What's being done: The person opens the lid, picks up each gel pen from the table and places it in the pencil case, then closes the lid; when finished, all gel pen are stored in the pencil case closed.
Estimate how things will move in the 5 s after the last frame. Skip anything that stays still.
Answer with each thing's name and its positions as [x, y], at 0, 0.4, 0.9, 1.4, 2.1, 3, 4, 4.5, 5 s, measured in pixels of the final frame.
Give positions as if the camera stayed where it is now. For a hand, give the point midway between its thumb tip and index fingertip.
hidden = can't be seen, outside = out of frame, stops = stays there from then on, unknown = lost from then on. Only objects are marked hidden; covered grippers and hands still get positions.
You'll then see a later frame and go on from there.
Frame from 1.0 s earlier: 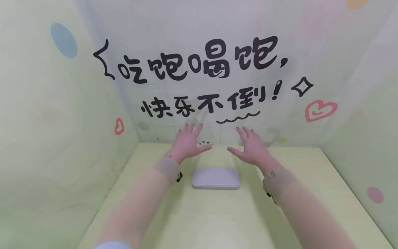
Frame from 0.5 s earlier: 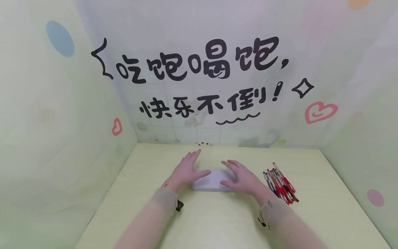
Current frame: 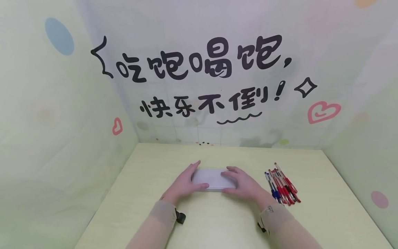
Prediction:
left hand: [205, 174] [203, 180] [202, 181] [202, 182] [200, 180] stops
right hand: [223, 183] [224, 184] [224, 185] [225, 187] [237, 169] [234, 155] [271, 164] [296, 180] [294, 185]

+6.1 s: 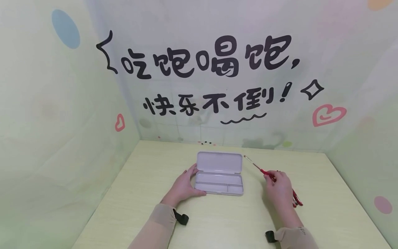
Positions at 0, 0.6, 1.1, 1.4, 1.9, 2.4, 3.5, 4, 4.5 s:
red gel pen: [261, 169] [229, 172] [221, 179] [218, 181] stops
right hand: [268, 175] [238, 177] [230, 182] [230, 183] [230, 183] [244, 173] [291, 183] [296, 189] [296, 192]

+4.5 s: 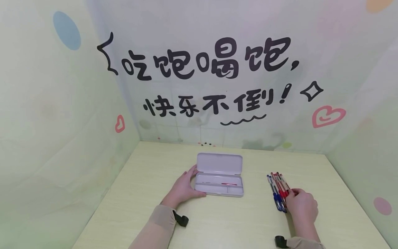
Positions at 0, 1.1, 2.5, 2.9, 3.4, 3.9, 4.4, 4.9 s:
red gel pen: [289, 188] [253, 176] [219, 181] stops
right hand: [296, 193] [256, 179] [222, 184] [223, 184] [225, 180] [245, 174] [267, 178] [281, 182]

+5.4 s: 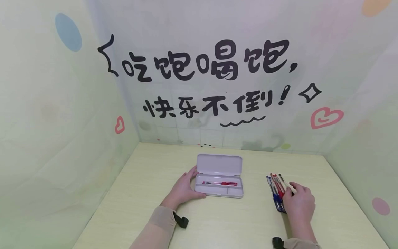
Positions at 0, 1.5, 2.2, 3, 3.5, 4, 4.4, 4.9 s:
black gel pen: [287, 187] [278, 179] [243, 176] [221, 180] [219, 183] stops
right hand: [292, 187] [284, 184] [248, 179] [227, 182] [224, 184] [224, 182] [234, 175] [257, 175]

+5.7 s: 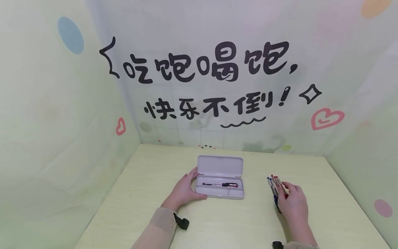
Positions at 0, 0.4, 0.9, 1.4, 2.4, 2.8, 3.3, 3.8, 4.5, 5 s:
red gel pen: [286, 193] [286, 193] [285, 192] [286, 193] [257, 179] [237, 178] [222, 179] stops
right hand: [284, 187] [288, 190] [290, 195] [291, 197] [259, 181] [241, 181] [226, 183] [220, 184] [228, 179] [257, 176]

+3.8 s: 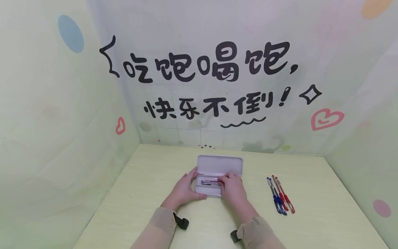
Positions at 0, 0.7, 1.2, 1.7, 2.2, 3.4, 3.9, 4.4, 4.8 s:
red gel pen: [285, 194] [285, 194] [285, 194] [284, 193] [283, 192] [283, 191] [268, 183] [243, 180] [225, 181]
right hand: [220, 184] [227, 178] [257, 176] [280, 185] [284, 191] [287, 193] [271, 184] [244, 182] [229, 183]

